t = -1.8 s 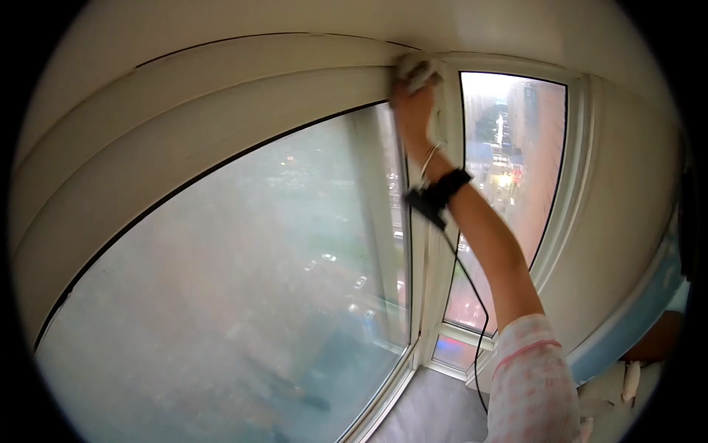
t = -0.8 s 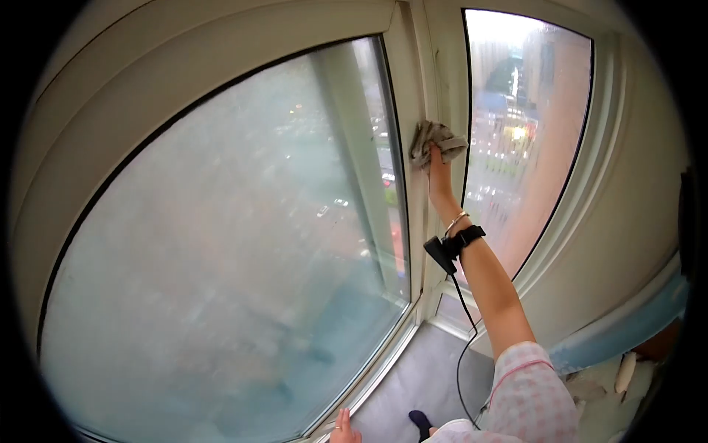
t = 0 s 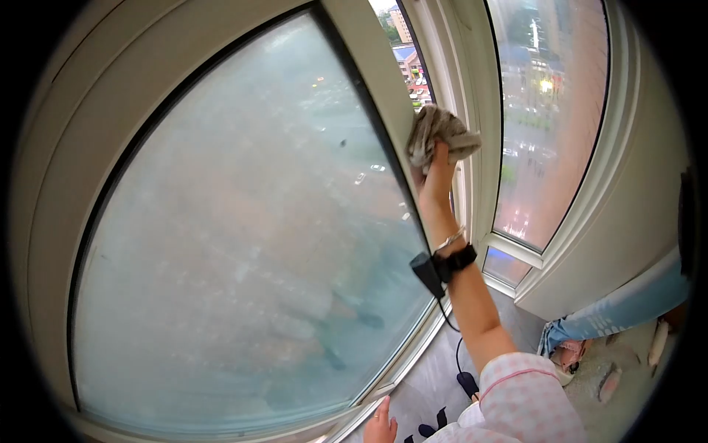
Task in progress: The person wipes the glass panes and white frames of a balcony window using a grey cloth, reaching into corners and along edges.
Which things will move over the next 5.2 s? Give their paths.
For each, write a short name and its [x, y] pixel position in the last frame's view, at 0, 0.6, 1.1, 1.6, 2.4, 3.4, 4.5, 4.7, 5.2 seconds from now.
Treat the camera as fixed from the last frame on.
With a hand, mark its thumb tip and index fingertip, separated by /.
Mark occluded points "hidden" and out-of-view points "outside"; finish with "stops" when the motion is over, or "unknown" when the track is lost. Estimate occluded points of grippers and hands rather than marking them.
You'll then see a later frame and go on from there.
grey cloth: [440, 136] [414, 257] [330, 23] [414, 197] [308, 382] [304, 8] [120, 353] [123, 389] [277, 167]
white-framed sliding window sash: [243, 238] [237, 402] [225, 397] [186, 402] [188, 404] outside stops
left hand: [395, 418]/[384, 399] [460, 317]/[466, 299] [409, 384]/[416, 369] [382, 369]/[384, 358] [366, 408]/[365, 399] outside unknown
right hand: [437, 139]/[434, 130] [411, 266]/[409, 258] [317, 64]/[341, 12] [403, 224]/[407, 207] [310, 405]/[333, 389] [291, 28]/[297, 35] unknown

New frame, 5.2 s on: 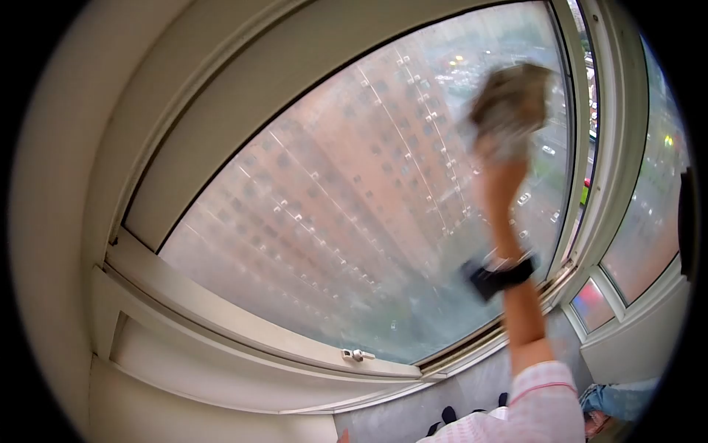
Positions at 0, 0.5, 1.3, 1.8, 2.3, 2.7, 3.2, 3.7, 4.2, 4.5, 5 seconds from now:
grey cloth: [510, 106] [544, 153] [432, 334] [416, 347] [413, 350] [408, 354] [146, 290] [184, 326] [309, 363] [134, 293] [135, 290]
left hand: [359, 440]/[344, 421] [365, 434]/[353, 416] [353, 405]/[357, 384] [379, 416]/[373, 399] [407, 427]/[392, 410] outside/[376, 433] outside/[345, 437] outside/[327, 435] outside/[328, 429] [344, 440]/[325, 424] [343, 440]/[324, 424]
right hand: [476, 135]/[488, 131] [530, 167]/[532, 155] [427, 340]/[422, 318] [440, 342]/[430, 339] [316, 201]/[283, 183] [407, 348]/[389, 341] [203, 325]/[180, 305] [195, 323]/[171, 296] [306, 370]/[299, 349] [146, 299]/[123, 278] [146, 300]/[116, 279]

